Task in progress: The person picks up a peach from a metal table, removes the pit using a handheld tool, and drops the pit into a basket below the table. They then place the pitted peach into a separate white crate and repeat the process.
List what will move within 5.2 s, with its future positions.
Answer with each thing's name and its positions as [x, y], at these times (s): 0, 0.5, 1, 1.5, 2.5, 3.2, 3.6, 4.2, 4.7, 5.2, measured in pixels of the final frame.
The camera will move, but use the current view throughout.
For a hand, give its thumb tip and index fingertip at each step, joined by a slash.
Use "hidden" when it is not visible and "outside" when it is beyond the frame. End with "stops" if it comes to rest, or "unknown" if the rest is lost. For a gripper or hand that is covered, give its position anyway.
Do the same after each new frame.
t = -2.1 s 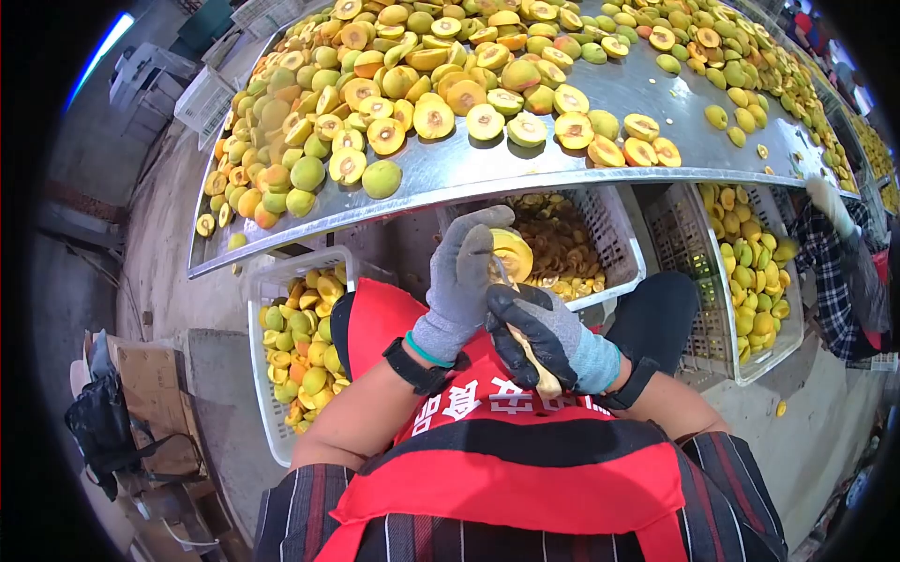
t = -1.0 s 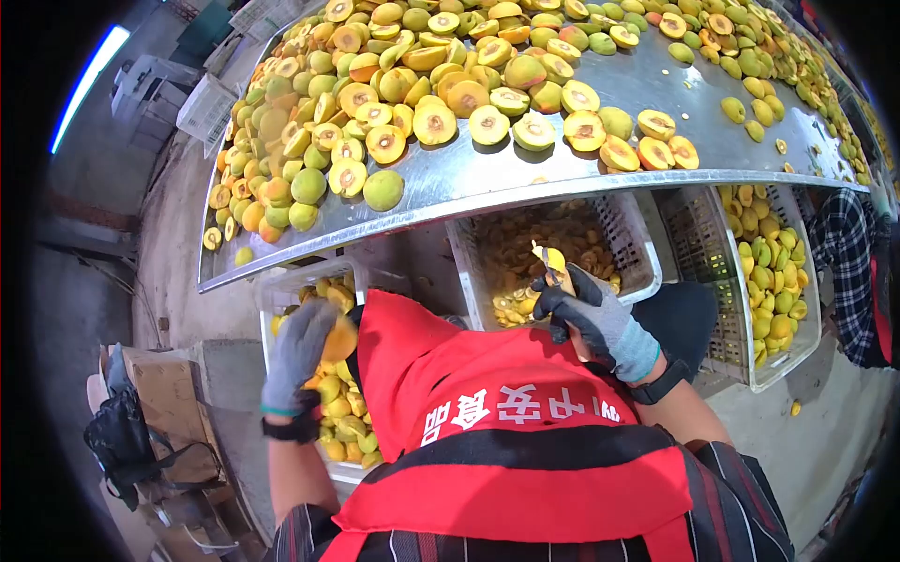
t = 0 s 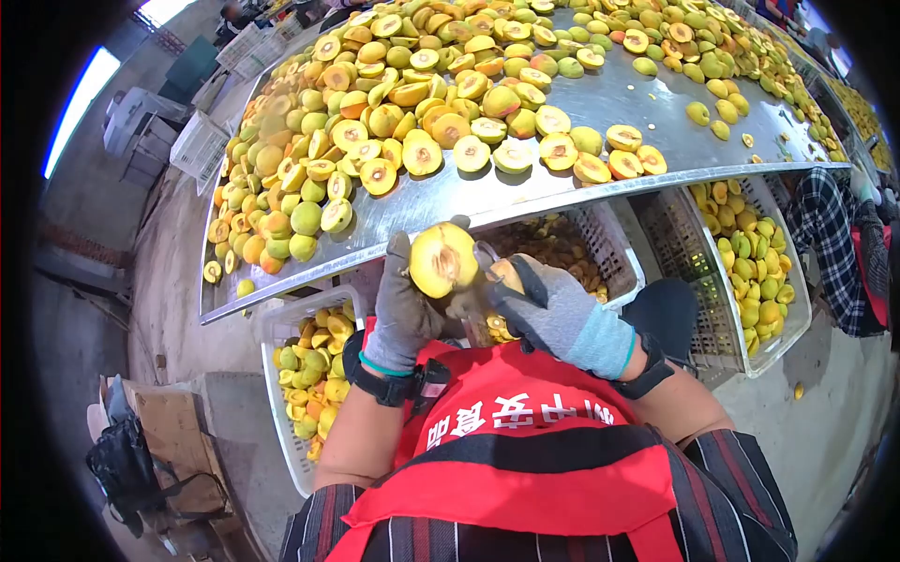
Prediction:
wooden-handled pitting tool: [508, 281] [494, 286] [501, 318] [490, 307] [499, 320] [530, 346] [527, 346] [564, 314] [561, 320] [533, 305]
peach half: [443, 260] [461, 281] [473, 297] [469, 274] [490, 279] [506, 289] [490, 274] hidden hidden hidden
peach half: [336, 215] [336, 215] [336, 215] [336, 215] [336, 215] [336, 215] [336, 215] [336, 215] [354, 194] [481, 254]
left hand: [390, 231]/[460, 222] [431, 253]/[468, 237] [474, 269]/[491, 263] [456, 251]/[471, 239] [490, 261]/[492, 256] [488, 261]/[509, 255] [457, 251]/[498, 251] [297, 344]/[290, 328] [368, 224]/[370, 190] [463, 261]/[459, 206]
right hand: [494, 296]/[506, 290] [483, 313]/[499, 297] [483, 341]/[484, 325] [470, 337]/[472, 322] [476, 335]/[474, 314] [503, 340]/[503, 349] [500, 353]/[506, 362] [545, 288]/[540, 309] [555, 291]/[538, 294] [523, 260]/[505, 278]

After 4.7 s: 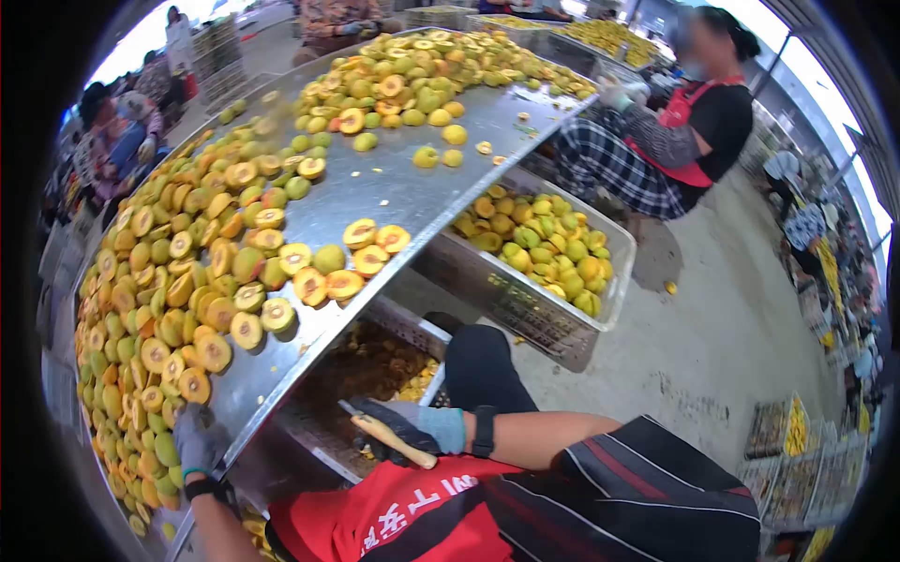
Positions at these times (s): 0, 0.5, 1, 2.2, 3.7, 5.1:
wooden-handled pitting tool: [387, 436] [355, 441] [352, 439] [348, 488] [342, 492] [356, 489]
peach half: [184, 417] [273, 442] [290, 455] [281, 480] [298, 478] [309, 453]
left hand: [210, 436]/[194, 405] [270, 455]/[247, 405] [271, 470]/[288, 425] [263, 506]/[262, 441] [271, 484]/[276, 441] [284, 445]/[294, 427]
right hand: [363, 420]/[357, 426] [320, 415]/[320, 434] [334, 435]/[323, 425] [319, 494]/[334, 504] [325, 511]/[327, 491] [322, 498]/[342, 509]

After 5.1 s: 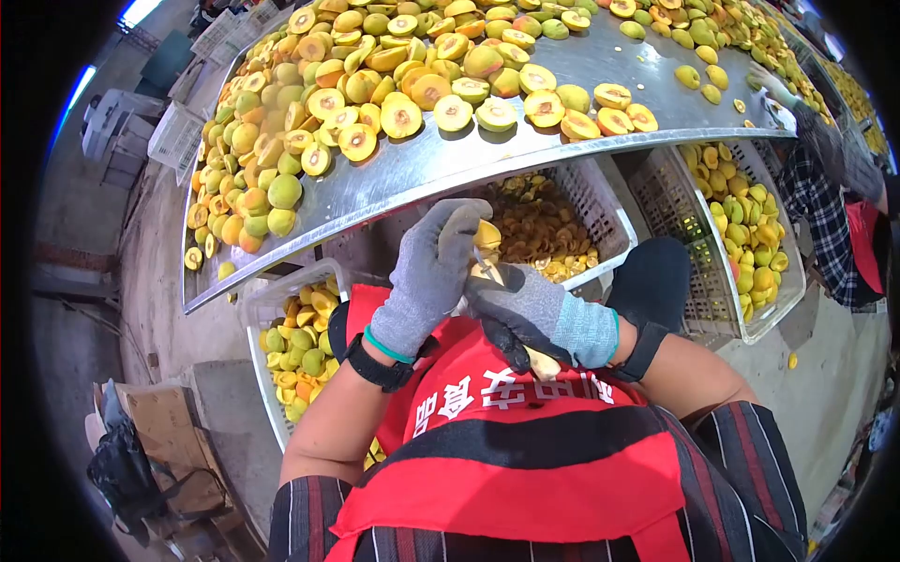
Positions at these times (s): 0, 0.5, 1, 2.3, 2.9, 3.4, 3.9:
wooden-handled pitting tool: [506, 306] [505, 311] [513, 316] [467, 325] [459, 328] [474, 315] [482, 314]
peach half: [482, 240] [482, 244] [474, 254] [445, 251] [431, 255] [431, 262] [446, 262]
left hand: [465, 215]/[480, 208] [462, 220]/[479, 212] [449, 230]/[478, 218] [401, 230]/[438, 217] [423, 262]/[414, 219] [417, 266]/[427, 226] [419, 256]/[445, 228]
right hand: [462, 295]/[470, 320] [468, 299]/[473, 318] [480, 288]/[484, 316] [436, 300]/[442, 321] [437, 292]/[437, 318] [458, 289]/[457, 310] [464, 282]/[464, 314]

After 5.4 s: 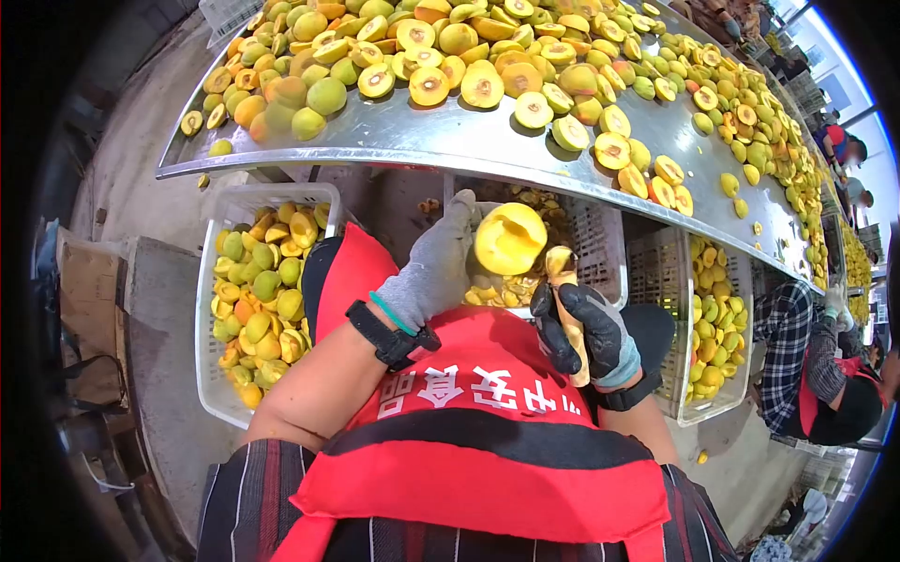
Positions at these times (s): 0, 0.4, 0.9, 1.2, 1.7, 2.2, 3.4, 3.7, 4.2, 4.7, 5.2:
wooden-handled pitting tool: [570, 316] [556, 297] [546, 286] [551, 289] [541, 291] [560, 272] [526, 275] [528, 282] [559, 324] [599, 303] [579, 304]
peach half: [509, 239] [466, 243] [302, 261] [211, 359] hidden hidden hidden hidden hidden hidden hidden
peach half: [429, 86] [429, 86] [429, 86] [429, 86] [429, 86] [477, 101] [516, 240] [511, 244] [528, 238] [383, 211] hidden
left hand: [461, 190]/[512, 209] [453, 223]/[475, 210] [252, 246]/[307, 233] [195, 343]/[214, 344] [365, 102]/[355, 82] [505, 108]/[493, 98] [520, 197]/[545, 208] [529, 212]/[541, 222] [544, 201]/[560, 222] [368, 177]/[404, 180] [478, 78]/[471, 43]
right hand: [569, 290]/[542, 313] [561, 257]/[531, 281] [554, 250]/[534, 268] [557, 248]/[540, 263] [539, 259]/[518, 274] [562, 235]/[537, 249] [515, 285]/[533, 256] [512, 296]/[502, 279] [533, 290]/[520, 316] [601, 264]/[581, 285] [577, 271]/[556, 290]

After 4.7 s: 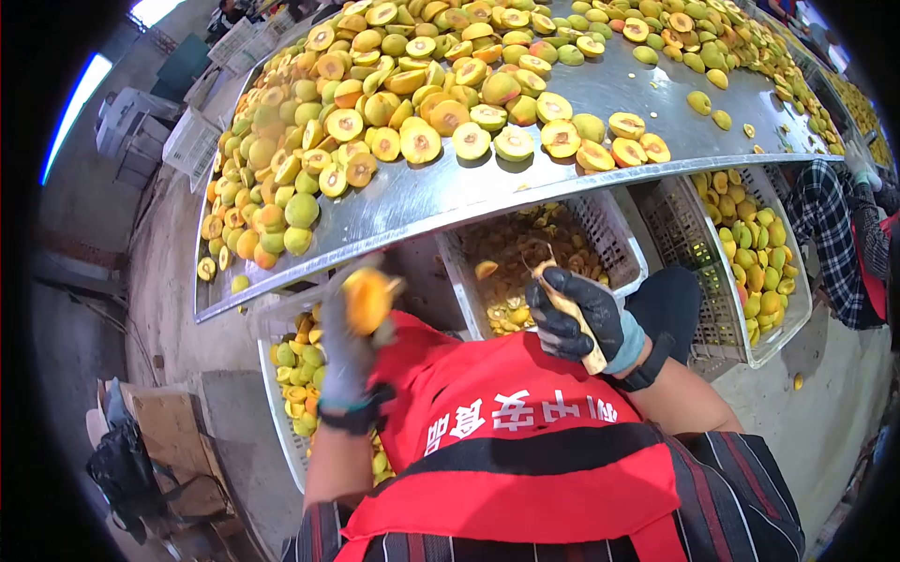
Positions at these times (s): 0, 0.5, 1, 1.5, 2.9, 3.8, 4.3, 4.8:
wooden-handled pitting tool: [567, 309] [563, 311] [564, 288] [542, 308] [510, 295] [507, 302] [489, 325] [490, 322]
peach half: [420, 143] [420, 143] [444, 164] [477, 257] [474, 267] [461, 268] [469, 295] [483, 288]
left hand: [336, 284]/[370, 270] [399, 146]/[379, 117] [459, 172]/[451, 150] [444, 262]/[480, 243] [451, 283]/[464, 228] [477, 276]/[453, 226] [466, 277]/[487, 268] [481, 259]/[496, 263]
right hand: [556, 271]/[540, 301] [548, 281]/[536, 306] [548, 269]/[540, 281] [517, 301]/[518, 312] [488, 320]/[499, 293] [481, 312]/[476, 298] [477, 344]/[478, 326] [472, 345]/[483, 330]

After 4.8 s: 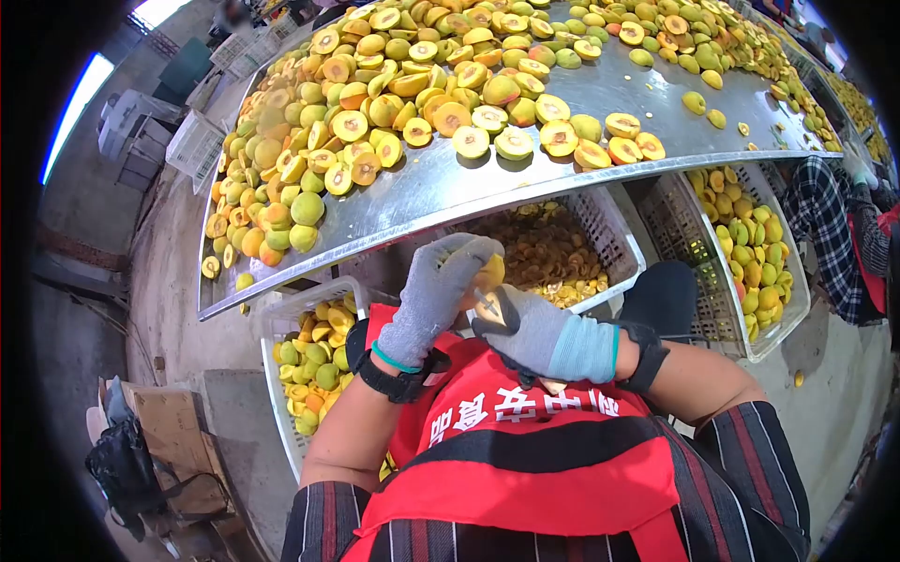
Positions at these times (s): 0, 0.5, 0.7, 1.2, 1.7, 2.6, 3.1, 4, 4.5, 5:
wooden-handled pitting tool: [492, 309] [529, 330] [550, 314] [549, 311] [540, 318] [474, 286] [471, 311] [471, 312] [470, 306] [473, 303]
peach half: [485, 277] [485, 264] [447, 250] hidden hidden hidden hidden hidden hidden hidden
peach half: [302, 237] [302, 237] [302, 237] [302, 237] [315, 230] [434, 279] [440, 296] [451, 288] [435, 266] [452, 268]
left hand: [483, 247]/[498, 253] [494, 257]/[500, 224] [402, 233]/[456, 216] [293, 351]/[294, 351] [326, 233]/[305, 223] [395, 253]/[435, 237] [401, 251]/[454, 257] [417, 237]/[462, 251] [437, 249]/[446, 231] [453, 243]/[461, 236]
right hand: [475, 332]/[486, 318] [502, 306]/[500, 330] [539, 290]/[526, 314] [534, 277]/[524, 301] [525, 284]/[514, 306] [467, 306]/[480, 280] [474, 330]/[474, 313] [468, 337]/[456, 324] [441, 323]/[448, 329] [448, 317]/[457, 308]

